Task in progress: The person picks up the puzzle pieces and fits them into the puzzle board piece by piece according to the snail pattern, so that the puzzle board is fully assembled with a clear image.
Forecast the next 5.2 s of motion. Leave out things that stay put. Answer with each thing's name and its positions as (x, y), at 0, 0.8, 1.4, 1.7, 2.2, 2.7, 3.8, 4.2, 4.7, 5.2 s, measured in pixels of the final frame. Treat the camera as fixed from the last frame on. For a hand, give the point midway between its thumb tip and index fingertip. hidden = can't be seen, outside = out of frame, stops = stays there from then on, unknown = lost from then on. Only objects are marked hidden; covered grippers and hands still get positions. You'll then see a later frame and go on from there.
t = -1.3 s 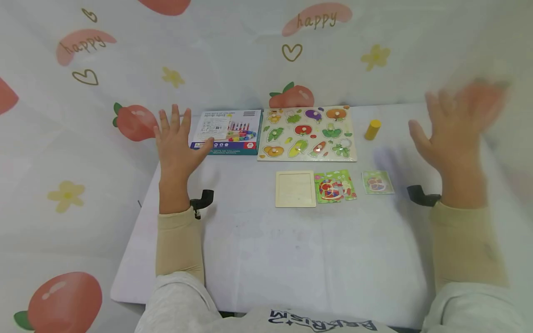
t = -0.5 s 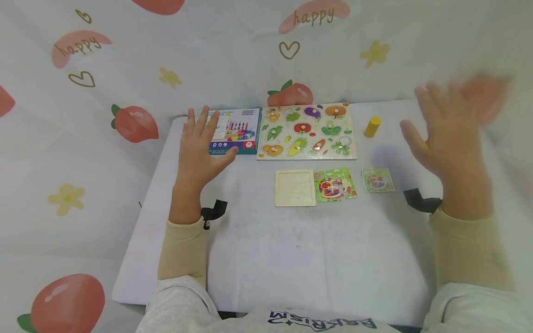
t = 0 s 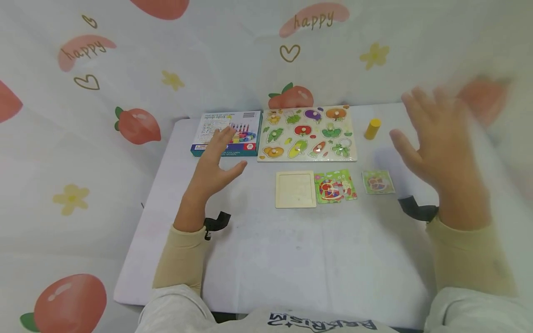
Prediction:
green corner puzzle piece with pink flower: (321, 178) (321, 178) (321, 178) (321, 178) (321, 178) (321, 178) (320, 177) (320, 176) (322, 167) (311, 160)
left hand: (238, 145) (261, 160) (269, 171) (273, 176) (274, 181) (275, 187) stops
right hand: (402, 113) (364, 131) (343, 141) (332, 149) (320, 162) (318, 173) (317, 181) (317, 179) (319, 169) (308, 162)

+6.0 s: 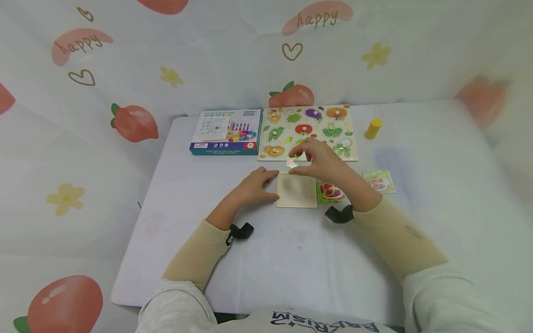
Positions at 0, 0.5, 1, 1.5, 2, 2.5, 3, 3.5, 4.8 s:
green corner puzzle piece with pink flower: (292, 162) (286, 168) (285, 176) stops
right hand: (288, 165) (281, 171) (281, 179) (282, 183) (281, 183) (285, 178) (303, 168) (327, 162) (336, 176)

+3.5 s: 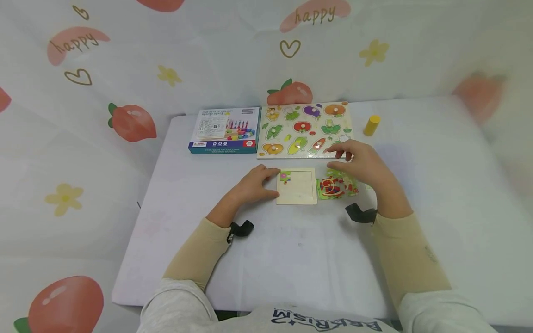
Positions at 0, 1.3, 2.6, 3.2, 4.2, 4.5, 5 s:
green edge puzzle piece with red tab: (333, 173) (335, 171) (334, 170) (338, 164) (329, 153) (317, 155) (301, 161)
right hand: (327, 159) (335, 173) (337, 173) (339, 167) (334, 156) (321, 158) (305, 165)

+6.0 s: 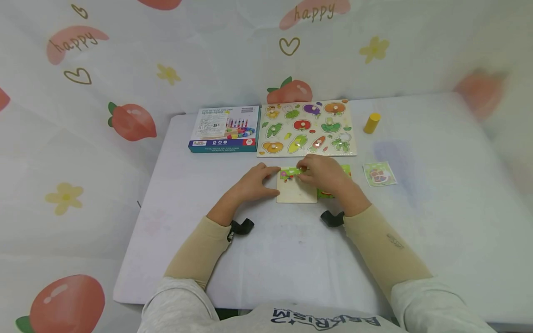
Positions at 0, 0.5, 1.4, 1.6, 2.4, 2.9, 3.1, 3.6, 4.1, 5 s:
right hand: (296, 174) (296, 176) (296, 176) (296, 176) (301, 164) (314, 156) (326, 151) (349, 144) (352, 157) (347, 171)

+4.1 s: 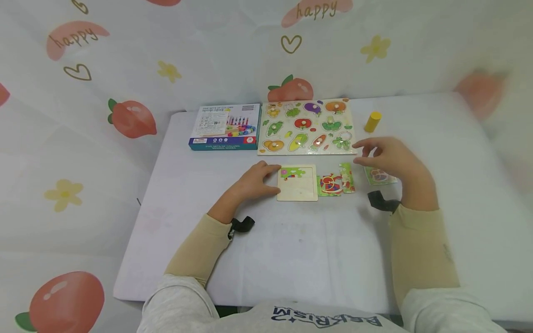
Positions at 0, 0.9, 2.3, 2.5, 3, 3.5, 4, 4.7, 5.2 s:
light green corner puzzle piece: (346, 168) (346, 169) (350, 161) (351, 157) (345, 153) (326, 157) (311, 165) (309, 172) (308, 172)
right hand: (353, 156) (348, 170) (351, 162) (351, 159) (347, 155) (327, 159) (312, 165) (308, 172) (308, 173)

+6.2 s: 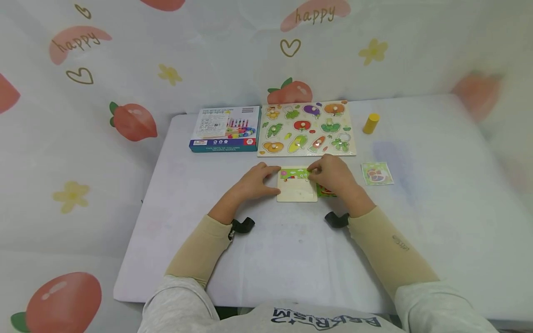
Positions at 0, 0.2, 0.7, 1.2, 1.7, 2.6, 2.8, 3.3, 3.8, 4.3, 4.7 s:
green and red snail-shell puzzle piece: (324, 182) (324, 182) (324, 182) (324, 182) (324, 182) (323, 182) (323, 182) (324, 182) (326, 180) (328, 168) (319, 162)
right hand: (308, 176) (307, 175) (310, 167) (318, 163) (324, 178) (323, 183) (323, 184) (323, 184) (324, 183) (329, 171) (320, 165)

